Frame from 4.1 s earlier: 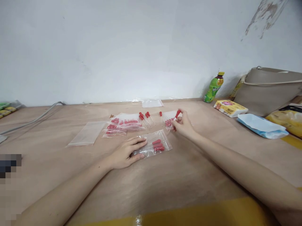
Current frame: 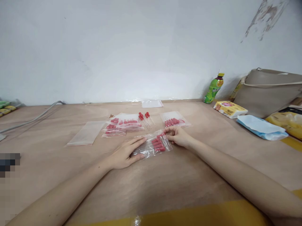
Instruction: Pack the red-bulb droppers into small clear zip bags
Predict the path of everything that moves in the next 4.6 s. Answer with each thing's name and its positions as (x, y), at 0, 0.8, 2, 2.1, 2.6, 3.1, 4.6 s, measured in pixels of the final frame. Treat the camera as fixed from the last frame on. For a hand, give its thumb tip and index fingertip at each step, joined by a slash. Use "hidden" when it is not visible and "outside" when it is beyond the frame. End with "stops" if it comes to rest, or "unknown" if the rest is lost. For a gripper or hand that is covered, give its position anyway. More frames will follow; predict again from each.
clear zip bag: (152, 144) (152, 144) (165, 122) stops
clear zip bag: (87, 133) (87, 133) (87, 131) (88, 131) (136, 136) (158, 164) (148, 147)
red-bulb dropper: (156, 137) (150, 139) hidden hidden hidden hidden hidden
left hand: (143, 155)/(148, 139) (143, 155)/(149, 139) (99, 128)/(93, 135) (98, 128)/(92, 137) (126, 136)/(134, 136) (142, 159)/(155, 166) (144, 158)/(148, 136)
right hand: (162, 138)/(163, 134) (163, 132)/(161, 132) (174, 121)/(177, 122) (177, 121)/(181, 120) (175, 124)/(174, 123) (158, 159)/(152, 152) (166, 167)/(152, 152)

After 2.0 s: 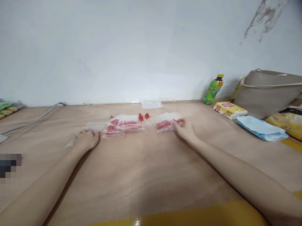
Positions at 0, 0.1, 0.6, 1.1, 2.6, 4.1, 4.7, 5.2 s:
clear zip bag: (88, 132) (89, 132) (136, 137) (158, 165) (148, 148) stops
red-bulb dropper: (150, 119) (150, 119) (150, 119) (150, 119) (150, 119) hidden (174, 128) (162, 140)
left hand: (99, 129)/(93, 136) (98, 129)/(92, 138) (126, 137)/(134, 137) (142, 160)/(155, 167) (144, 159)/(148, 137) (142, 155)/(146, 142) stops
right hand: (173, 122)/(177, 123) (177, 122)/(180, 121) (175, 125)/(174, 124) (157, 160)/(151, 153) (165, 168)/(152, 153) unknown

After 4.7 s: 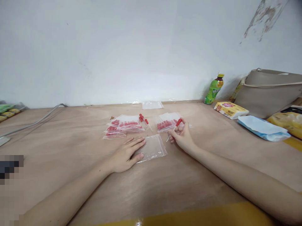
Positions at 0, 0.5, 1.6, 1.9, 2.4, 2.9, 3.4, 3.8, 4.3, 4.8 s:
red-bulb dropper: (175, 129) (163, 140) (154, 149) (155, 149) (154, 151) (153, 152) (154, 154) (152, 151) stops
red-bulb dropper: (148, 124) (148, 124) (148, 124) (148, 124) (148, 124) (148, 124) (148, 124) (150, 124) (181, 117) (177, 132)
left hand: (143, 155)/(147, 142) (143, 158)/(148, 141) (145, 158)/(150, 142) (143, 159)/(148, 142) (143, 160)/(149, 147) (143, 161)/(149, 148) (141, 159)/(150, 152) (141, 155)/(147, 149) (142, 154)/(149, 146) (142, 156)/(150, 149)
right hand: (169, 129)/(180, 118) (168, 137)/(172, 135) (161, 143)/(164, 147) (161, 151)/(164, 147) (163, 153)/(164, 151) (164, 152)/(161, 151) (161, 131)/(164, 133) (154, 130)/(152, 127) (175, 120)/(184, 108) (174, 129)/(179, 124)

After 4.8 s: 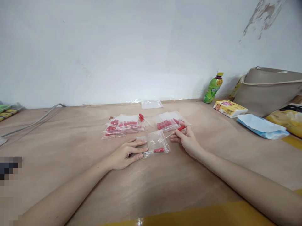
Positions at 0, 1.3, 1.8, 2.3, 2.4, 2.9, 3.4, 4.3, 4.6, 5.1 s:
red-bulb dropper: (176, 131) (156, 148) (155, 150) stops
red-bulb dropper: hidden (144, 121) (144, 121) (144, 121) (144, 121) (145, 121) (178, 129) (159, 145) (153, 146) (152, 146)
left hand: (142, 156)/(150, 149) (144, 159)/(151, 144) (144, 159)/(152, 147) (144, 158)/(153, 149) (144, 158)/(153, 150) (144, 159)/(154, 154) (145, 158)/(153, 146) (145, 159)/(151, 143) stops
right hand: (174, 129)/(179, 124) (160, 147)/(166, 148) (165, 147)/(167, 149) (166, 133)/(167, 137) (165, 126)/(164, 128) (148, 123)/(147, 117) (174, 132)/(181, 117) (167, 143)/(167, 142) (164, 143)/(164, 144) (153, 122)/(152, 121)

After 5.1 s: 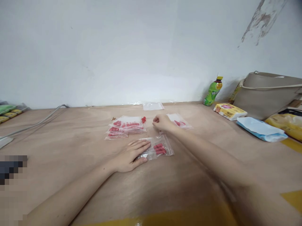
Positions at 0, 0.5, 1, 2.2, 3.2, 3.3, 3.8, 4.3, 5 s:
red-bulb dropper: (145, 122) (151, 121) (178, 130) (153, 145) (153, 146) (153, 146) (153, 146) (154, 146) hidden
red-bulb dropper: (143, 122) (143, 122) (143, 122) (143, 122) (183, 128) (181, 130) (168, 137) (161, 142) (156, 142)
right hand: (154, 123)/(153, 123) (148, 121)/(151, 115) (174, 131)/(181, 123) (163, 130)/(163, 132) (188, 116)/(190, 118) (187, 120)/(189, 122) (173, 133)/(177, 132) (166, 140)/(168, 140) (161, 140)/(160, 143)

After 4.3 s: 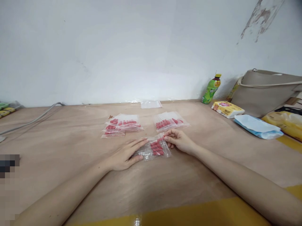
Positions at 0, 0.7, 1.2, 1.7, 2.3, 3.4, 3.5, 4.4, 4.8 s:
clear zip bag: (153, 147) (153, 147) (153, 146) (159, 143) (152, 122) (123, 125) (120, 124) hidden hidden
red-bulb dropper: (157, 140) (152, 140) (150, 142) hidden hidden hidden hidden hidden hidden
large pile of bagged droppers: (122, 124) (122, 124) (122, 124) (122, 124) (122, 124) (98, 125) (96, 125) stops
small pile of bagged droppers: (176, 119) (176, 119) (176, 119) (176, 119) (176, 119) (132, 122) (130, 123) (125, 122) (121, 123)
zip bag filled with droppers: hidden hidden hidden hidden hidden hidden hidden (141, 123) (151, 124)
left hand: (142, 156)/(149, 140) (142, 156)/(149, 141) (142, 156)/(150, 143) (141, 154)/(147, 138) (139, 148)/(143, 135) (114, 131)/(116, 126) (114, 130)/(116, 124) (140, 131)/(139, 125) (142, 133)/(142, 127)
right hand: (163, 138)/(165, 138) (158, 139)/(157, 141) (162, 137)/(164, 138) (163, 133)/(162, 134) (158, 122)/(159, 124) (132, 120)/(141, 113) (138, 118)/(146, 112) (150, 129)/(148, 126) (163, 130)/(162, 129)

